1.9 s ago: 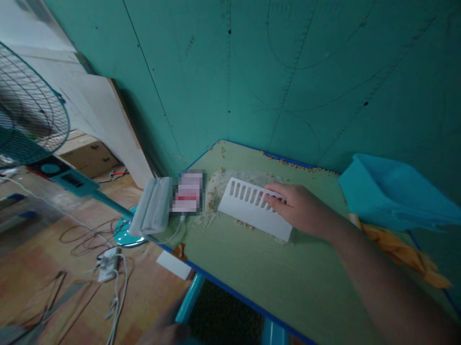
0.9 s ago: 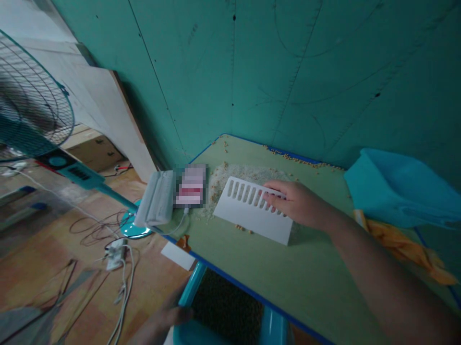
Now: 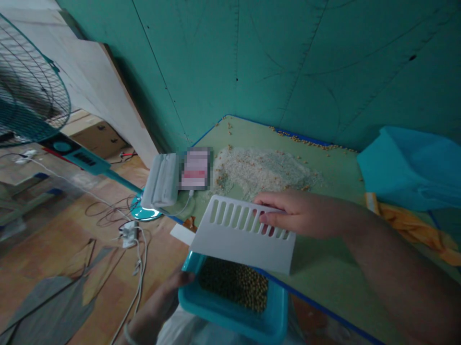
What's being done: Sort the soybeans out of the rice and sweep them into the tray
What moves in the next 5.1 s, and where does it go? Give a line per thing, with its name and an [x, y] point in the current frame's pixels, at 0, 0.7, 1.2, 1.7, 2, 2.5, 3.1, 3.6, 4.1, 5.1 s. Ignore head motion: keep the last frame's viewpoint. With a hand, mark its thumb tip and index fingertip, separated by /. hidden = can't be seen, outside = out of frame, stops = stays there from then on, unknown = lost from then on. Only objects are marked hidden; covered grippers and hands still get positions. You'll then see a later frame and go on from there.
white slotted plastic scraper: [246, 233] [312, 187] [329, 164] [331, 195] [331, 210] [323, 215] [292, 232] [270, 194] [232, 151] [244, 171]
teal tray of beans: [233, 290] [236, 289] [238, 289] [239, 294] [238, 292] [236, 289] [229, 282] [224, 278] [216, 275] [219, 274]
pile of rice mixed with soybeans: [259, 172] [259, 172] [259, 172] [259, 172] [259, 172] [259, 172] [259, 172] [259, 172] [259, 172] [246, 186]
left hand: [194, 274]/[208, 265] [199, 274]/[209, 260] [198, 275]/[209, 261] [202, 277]/[212, 266] [199, 273]/[210, 264] [200, 273]/[213, 256] [194, 269]/[206, 253] [188, 268]/[204, 252] [181, 270]/[197, 248] [185, 269]/[199, 255]
right hand: [263, 219]/[260, 223] [323, 172]/[322, 177] [351, 148]/[344, 151] [351, 175]/[350, 178] [347, 191]/[345, 194] [338, 197]/[337, 200] [306, 212]/[305, 218] [287, 183]/[285, 186] [252, 128]/[244, 134] [262, 152]/[255, 159]

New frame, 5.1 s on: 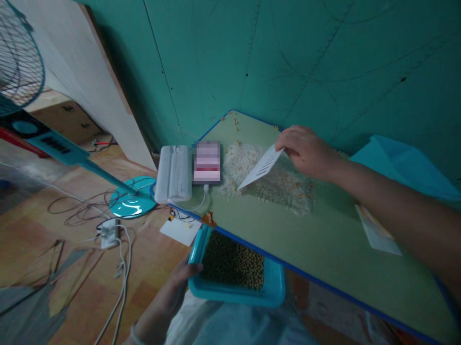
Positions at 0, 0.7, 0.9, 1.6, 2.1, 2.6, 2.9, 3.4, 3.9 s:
white slotted plastic scraper: [262, 167] [288, 170] [288, 169] [286, 175] [291, 184] [294, 192] [295, 198] [298, 193] [292, 201]
teal tray of beans: [236, 266] [243, 271] [243, 271] [245, 272] [245, 271] [246, 271] stops
pile of rice mixed with soybeans: [268, 180] [261, 183] [261, 183] [261, 181] [255, 175] [258, 171] stops
left hand: [201, 264]/[213, 249] [208, 262]/[219, 255] [209, 263]/[220, 256] [211, 264]/[222, 254] [211, 264]/[222, 254] [211, 264]/[222, 256] [214, 262]/[225, 253] stops
right hand: [283, 148]/[274, 155] [311, 160]/[296, 156] [308, 159]/[295, 154] [304, 162]/[290, 157] [311, 173]/[300, 165] [315, 182]/[303, 175] [317, 188]/[305, 182] [316, 180]/[306, 177] [307, 183]/[297, 183]

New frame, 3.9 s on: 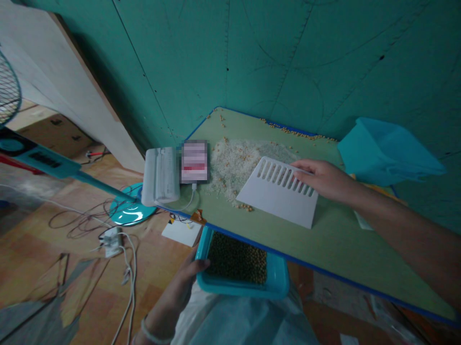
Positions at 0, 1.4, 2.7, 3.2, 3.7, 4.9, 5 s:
white slotted plastic scraper: [279, 192] [264, 206] [299, 227] [267, 171] [248, 164] [258, 206] [262, 214]
teal tray of beans: [242, 264] [239, 261] [247, 261] [238, 258] [223, 254] [229, 254] [229, 255]
left hand: [208, 259]/[219, 247] [205, 255]/[214, 240] [213, 253]/[223, 240] [204, 255]/[215, 247] [192, 255]/[200, 235] [197, 253]/[206, 248] [197, 253]/[206, 250]
right hand: [293, 173]/[283, 174] [275, 188]/[267, 191] [311, 202]/[301, 202] [280, 156]/[271, 156] [257, 150]/[250, 151] [270, 188]/[261, 189] [274, 192]/[265, 193]

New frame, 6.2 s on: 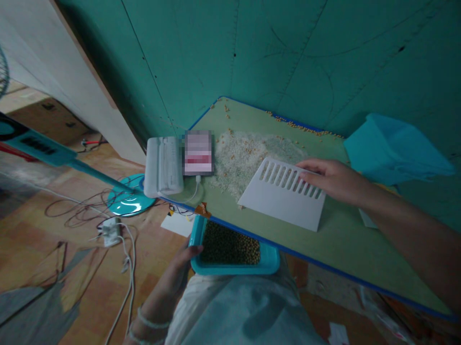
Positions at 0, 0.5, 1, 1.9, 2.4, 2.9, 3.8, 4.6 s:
white slotted plastic scraper: [284, 193] [280, 205] [280, 206] [283, 197] [264, 189] [279, 176] [267, 166] [260, 202]
left hand: [203, 246]/[211, 239] [203, 245]/[211, 227] [203, 245]/[211, 227] [203, 245]/[212, 229] [204, 247]/[213, 233] [202, 246]/[210, 230] stops
right hand: [298, 175]/[290, 176] [293, 188]/[285, 188] [294, 187]/[284, 188] [298, 179]/[291, 177] [282, 173]/[274, 172] [293, 163]/[288, 163] [282, 154]/[273, 151] [282, 192]/[268, 192]

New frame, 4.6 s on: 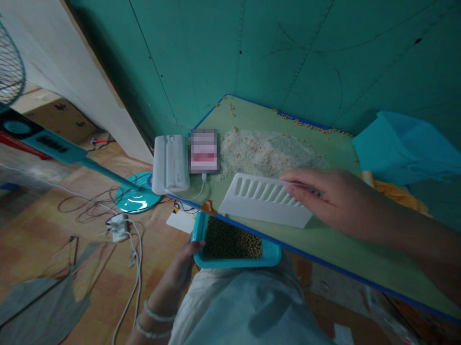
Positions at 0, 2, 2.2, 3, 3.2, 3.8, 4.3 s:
white slotted plastic scraper: [267, 199] [314, 155] [313, 156] [308, 149] [313, 146] [289, 174] [286, 182]
teal tray of beans: [236, 242] hidden [238, 249] [238, 249] [238, 248] [250, 251] [252, 252]
pile of rice mixed with soybeans: [263, 156] [260, 154] [258, 155] [256, 153] [256, 155] [271, 150] [271, 152]
right hand: [289, 190]/[274, 190] [329, 146]/[329, 143] [322, 150]/[319, 140] [317, 150]/[312, 140] [332, 151]/[322, 144] [318, 177]/[303, 175] [318, 188]/[302, 185]

